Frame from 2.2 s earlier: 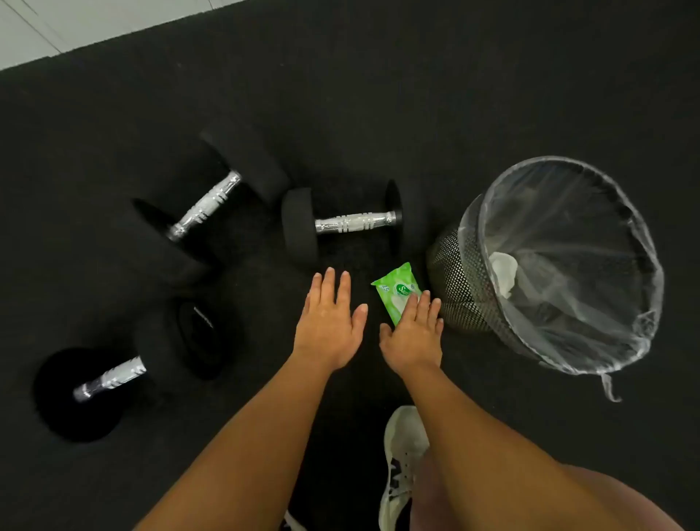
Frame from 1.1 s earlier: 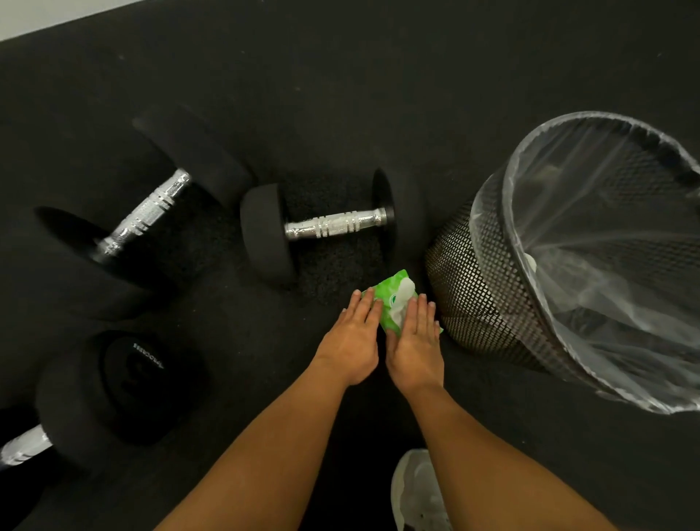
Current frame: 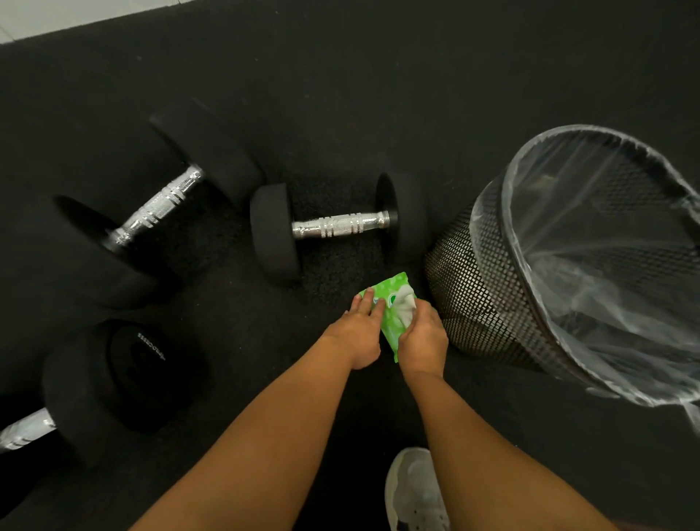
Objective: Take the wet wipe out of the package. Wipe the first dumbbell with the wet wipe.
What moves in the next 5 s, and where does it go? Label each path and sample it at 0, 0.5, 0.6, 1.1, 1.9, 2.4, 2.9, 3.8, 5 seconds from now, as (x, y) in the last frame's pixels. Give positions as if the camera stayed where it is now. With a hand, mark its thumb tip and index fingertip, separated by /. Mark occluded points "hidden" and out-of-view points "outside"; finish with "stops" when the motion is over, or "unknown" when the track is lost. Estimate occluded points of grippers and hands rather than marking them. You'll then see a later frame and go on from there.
white wet wipe: (404, 304) (379, 285) (362, 278) (275, 279) (47, 376) outside outside outside outside
black dumbbell with chrome handle: (22, 432) (22, 432) (22, 432) (22, 432) (22, 432) (22, 432) (22, 432) (31, 430) (56, 413)
left hand: (369, 340)/(380, 295) (365, 293)/(355, 270) (350, 280)/(340, 261) (276, 293)/(288, 270) (32, 398)/(48, 375) outside outside outside outside
right hand: (411, 319)/(413, 303) (387, 281)/(387, 286) (368, 274)/(371, 276) (285, 277)/(290, 290) outside outside outside outside (5, 489)/outside

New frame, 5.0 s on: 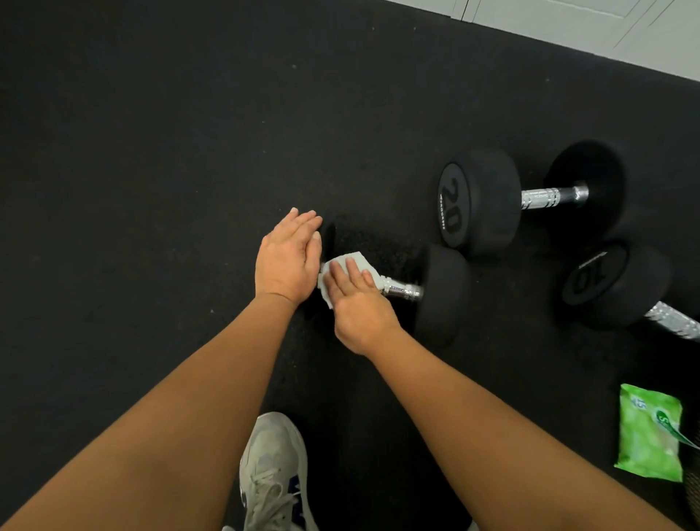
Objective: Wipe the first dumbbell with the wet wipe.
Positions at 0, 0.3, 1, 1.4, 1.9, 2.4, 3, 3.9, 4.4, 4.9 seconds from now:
white wet wipe: (349, 276) (354, 278) (355, 271) (356, 270) (358, 269) (355, 274) (348, 268) (341, 262) (352, 276) (349, 288)
black dumbbell with chrome handle: (370, 281) (371, 281) (372, 280) (371, 280) (372, 281) (372, 282) (371, 280) (372, 280) (369, 288) (365, 302)
left hand: (312, 234)/(316, 217) (313, 233)/(315, 216) (314, 234)/(316, 217) (313, 232)/(316, 215) (314, 232)/(316, 215) (314, 233)/(315, 216) (314, 232)/(315, 215) (315, 231)/(316, 216) (311, 247)/(307, 223) (302, 276)/(297, 248)
right hand: (338, 307)/(328, 265) (343, 307)/(337, 265) (346, 294)/(343, 252) (345, 292)/(346, 250) (345, 291)/(346, 249) (334, 291)/(338, 261) (331, 278)/(333, 251) (340, 268)/(341, 263) (338, 288)/(340, 261) (331, 305)/(335, 273)

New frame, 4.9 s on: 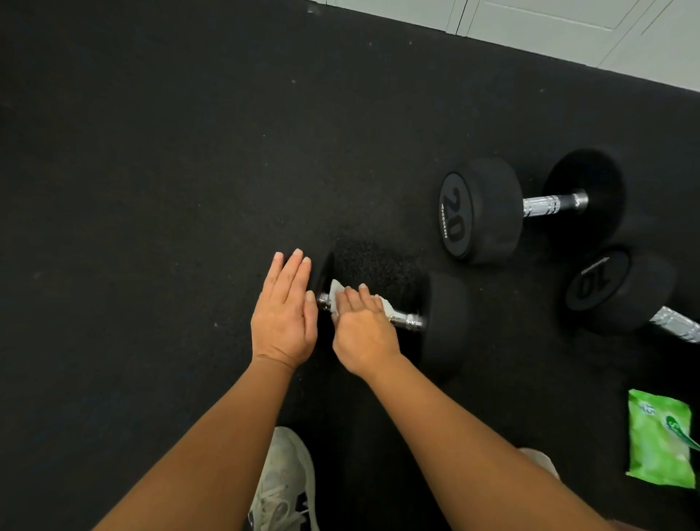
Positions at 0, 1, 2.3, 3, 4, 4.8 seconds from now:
white wet wipe: (354, 299) (346, 293) (356, 285) (370, 282) (358, 280) (361, 282)
black dumbbell with chrome handle: (370, 312) (372, 305) (376, 294) (379, 286) stops
left hand: (308, 288)/(302, 260) (312, 275)/(305, 251) (318, 250)/(313, 230) (322, 232)/(319, 215) (326, 222)/(323, 209) (326, 222)/(324, 208)
right hand: (337, 316)/(339, 284) (332, 306)/(330, 279) (348, 306)/(337, 266) (356, 312)/(351, 271) (348, 305)/(334, 269) (344, 315)/(339, 278)

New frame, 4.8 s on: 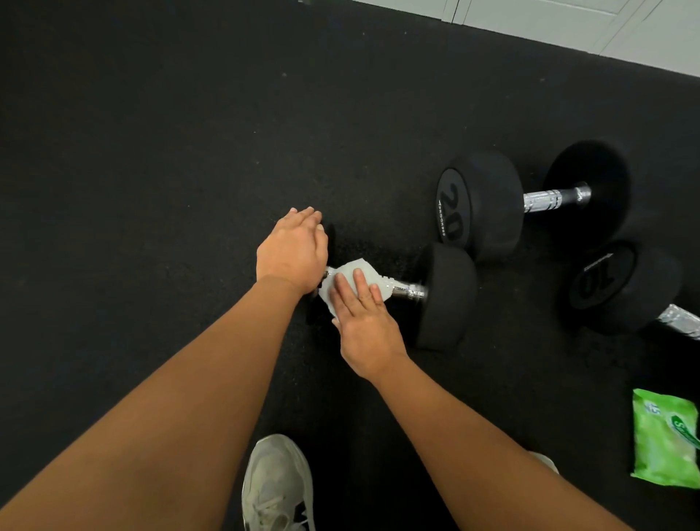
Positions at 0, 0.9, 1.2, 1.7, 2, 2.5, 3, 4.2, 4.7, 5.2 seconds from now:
white wet wipe: (355, 285) (356, 285) (364, 285) (356, 281) (366, 276) (365, 281) (353, 280) (336, 293) (328, 290) (345, 293)
black dumbbell with chrome handle: (373, 284) (375, 283) (375, 282) (375, 282) (376, 282) (376, 282) (374, 289) (368, 309) stops
left hand: (317, 224)/(316, 208) (316, 223)/(315, 209) (315, 224)/(315, 210) (315, 223)/(315, 209) (315, 223)/(315, 211) (315, 225)/(315, 211) (312, 241)/(311, 222) (301, 277)/(299, 253) (306, 275)/(298, 251) (309, 265)/(302, 234)
right hand: (338, 319)/(332, 280) (345, 320)/(334, 281) (348, 315)/(345, 275) (337, 309)/(337, 270) (349, 292)/(352, 257) (343, 301)/(348, 265) (334, 297)/(338, 263) (339, 298)/(341, 300) (336, 301)/(332, 296) (334, 317)/(324, 278)

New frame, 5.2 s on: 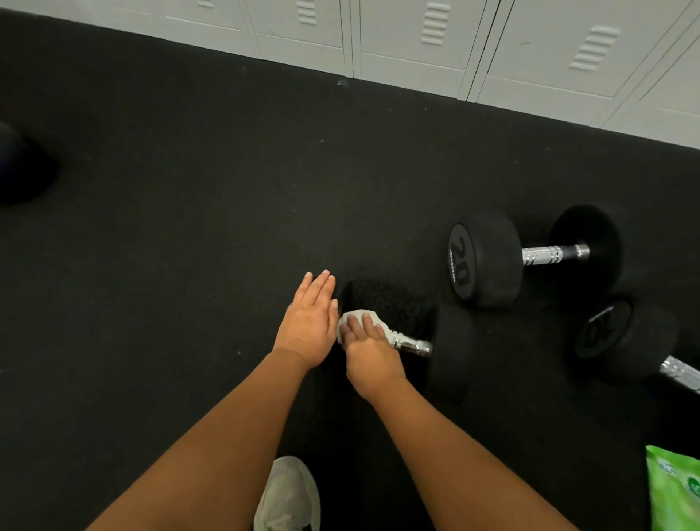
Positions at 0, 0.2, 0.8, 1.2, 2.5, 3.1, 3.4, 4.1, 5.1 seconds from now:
white wet wipe: (362, 326) (377, 329) (366, 323) (373, 325) (378, 317) (418, 300) (419, 298) (406, 289) (419, 319)
black dumbbell with chrome handle: (383, 337) (385, 333) (386, 325) (390, 322) stops
left hand: (334, 299)/(329, 273) (337, 292)/(333, 267) (343, 280)/(337, 259) (344, 276)/(338, 256) (360, 269)/(363, 264) (403, 304)/(411, 277) (404, 295)/(406, 283) (409, 278)/(429, 285) (408, 347)/(426, 308)
right hand: (352, 347)/(345, 312) (366, 354)/(361, 317) (360, 348)/(346, 318) (369, 349)/(355, 313) (390, 295)/(373, 303) (433, 303)/(421, 278) (438, 307)/(426, 291) (415, 300)/(416, 283) (449, 305)/(440, 293)

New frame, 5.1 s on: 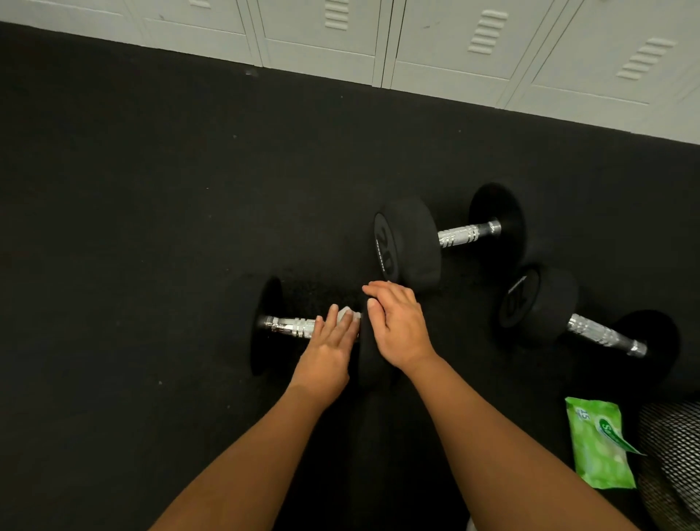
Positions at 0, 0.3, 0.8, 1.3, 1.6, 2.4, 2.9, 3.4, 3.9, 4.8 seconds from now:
black dumbbell with chrome handle: (312, 328) (313, 326) (316, 327) (316, 326) (315, 327) (316, 326) (316, 327) (314, 330) (312, 343) (308, 353)
left hand: (339, 347)/(353, 305) (326, 344)/(351, 299) (331, 339)/(339, 292) (338, 335)/(355, 298) (327, 341)/(348, 304) (348, 343)/(355, 310) (340, 334)/(357, 304) (352, 327)/(351, 292) (339, 351)/(358, 318) (335, 358)/(357, 341)
right hand: (372, 298)/(364, 287) (374, 295)/(365, 284) (374, 298)/(365, 285) (374, 295)/(365, 284) (374, 298)/(365, 287) (375, 297)/(365, 285) (374, 297)/(365, 285) (375, 306)/(366, 289) (371, 333)/(373, 303) (369, 354)/(372, 322)

